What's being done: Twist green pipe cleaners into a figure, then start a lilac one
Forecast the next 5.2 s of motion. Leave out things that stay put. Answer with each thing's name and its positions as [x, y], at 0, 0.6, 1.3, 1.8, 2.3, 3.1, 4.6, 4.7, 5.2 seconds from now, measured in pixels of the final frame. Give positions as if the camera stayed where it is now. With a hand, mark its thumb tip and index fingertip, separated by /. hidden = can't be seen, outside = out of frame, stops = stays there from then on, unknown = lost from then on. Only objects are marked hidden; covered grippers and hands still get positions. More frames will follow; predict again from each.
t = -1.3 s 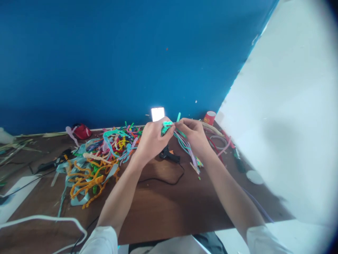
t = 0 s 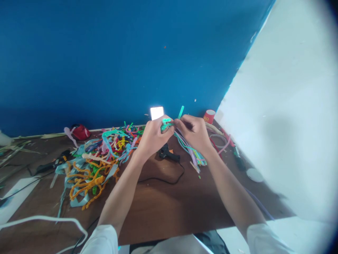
right hand: [174, 121]/[183, 131] [175, 121]/[189, 132] [180, 120]/[180, 122] [180, 129]/[174, 129] [177, 119]/[181, 130] [177, 126]/[176, 132] [175, 121]/[180, 128] [178, 122]/[182, 119] [179, 128]/[173, 128]

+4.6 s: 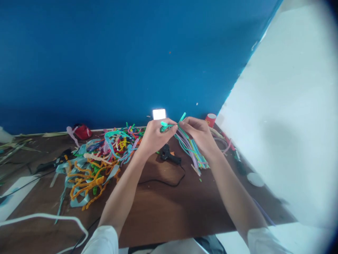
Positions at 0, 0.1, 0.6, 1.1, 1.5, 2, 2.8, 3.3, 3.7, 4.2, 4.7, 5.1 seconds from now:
green pipe cleaner figure: [169, 126] [170, 125] [169, 126] [178, 132] [170, 124] [170, 126] [165, 124] [171, 130] [166, 124] [171, 127] [168, 123] [167, 123]
right hand: [179, 123]/[184, 131] [182, 124]/[186, 121] [182, 130]/[176, 129] [180, 122]/[183, 134] [183, 124]/[183, 124] [182, 126]/[184, 133] [183, 129]/[174, 124] [179, 125]/[182, 134] [184, 127]/[175, 124] [178, 124]/[185, 134] [180, 125]/[182, 122] [181, 129]/[174, 123]

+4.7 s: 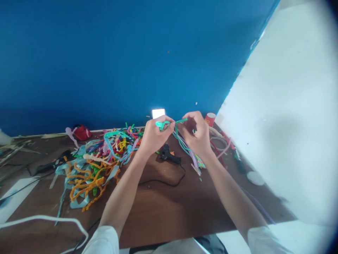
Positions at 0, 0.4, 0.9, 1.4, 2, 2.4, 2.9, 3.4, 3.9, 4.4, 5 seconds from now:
green pipe cleaner figure: [167, 123] [166, 123] [171, 128] [168, 123] [169, 126] [168, 124] [169, 126] [166, 123] [174, 129] [165, 124] [164, 125]
right hand: [180, 125]/[182, 122] [180, 129]/[173, 123] [178, 124]/[184, 134] [184, 123]/[185, 119] [179, 124]/[187, 133] [181, 121]/[182, 121] [182, 126]/[188, 135] [184, 124]/[179, 119] [181, 122]/[187, 133] [179, 130]/[175, 123] [174, 128]/[185, 136]

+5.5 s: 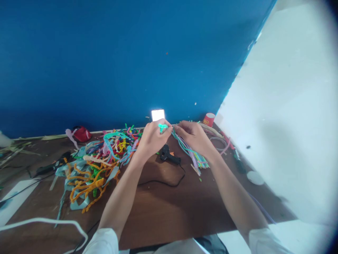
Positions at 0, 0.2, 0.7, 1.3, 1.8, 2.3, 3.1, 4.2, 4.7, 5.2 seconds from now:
green pipe cleaner figure: [164, 127] [162, 125] [164, 126] [167, 127] [167, 126] [162, 125] [170, 131] [167, 129] [175, 141] [164, 125]
left hand: [172, 127]/[171, 130] [169, 128]/[171, 131] [175, 129]/[173, 132] [176, 128]/[175, 132] [179, 127]/[177, 129] [179, 125]/[174, 128] [177, 128]/[176, 130] [181, 131]/[178, 134] [180, 132]/[178, 134] [178, 126]/[175, 131]
right hand: [175, 127]/[179, 134] [176, 129]/[174, 122] [178, 135]/[174, 127] [181, 121]/[184, 132] [179, 121]/[185, 134] [180, 126]/[179, 124] [180, 122]/[186, 133] [177, 128]/[182, 132] [178, 121]/[183, 133] [182, 129]/[176, 127]

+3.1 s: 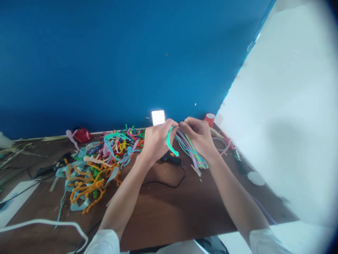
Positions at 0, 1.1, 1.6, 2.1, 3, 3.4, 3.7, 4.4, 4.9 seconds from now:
green pipe cleaner figure: [171, 131] [167, 129] [176, 141] [164, 126] [163, 126] [165, 127] [160, 124] [170, 139] [167, 130]
right hand: [181, 122]/[186, 133] [177, 128]/[182, 133] [179, 122]/[183, 133] [182, 129]/[177, 128] [181, 129]/[180, 131] [178, 123]/[183, 134] [181, 130]/[176, 126] [179, 126]/[182, 131] [176, 125]/[177, 129]

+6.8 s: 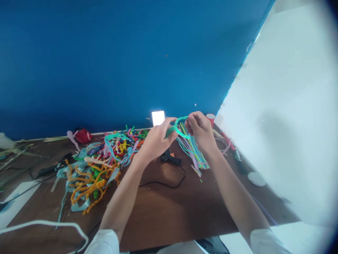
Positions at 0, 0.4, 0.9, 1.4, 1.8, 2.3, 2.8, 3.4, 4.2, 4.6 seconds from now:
green pipe cleaner figure: [176, 127] [180, 123] [176, 122] [177, 124] [176, 124] [177, 125] [177, 122] [174, 118] [169, 116] [169, 115]
left hand: [177, 131]/[179, 121] [179, 129]/[176, 132] [176, 126]/[173, 133] [176, 130]/[175, 132] [177, 128]/[173, 135] [175, 131]/[173, 136] [176, 128]/[174, 122] [171, 122]/[171, 125] [168, 119]/[165, 119] [167, 118]/[159, 119]
right hand: [188, 115]/[189, 121] [195, 111]/[194, 118] [189, 115]/[187, 118] [188, 115]/[188, 119] [188, 115]/[187, 119] [187, 115]/[187, 119] [189, 115]/[188, 118] [187, 116]/[186, 119] [181, 121]/[181, 126] [185, 117]/[185, 123]

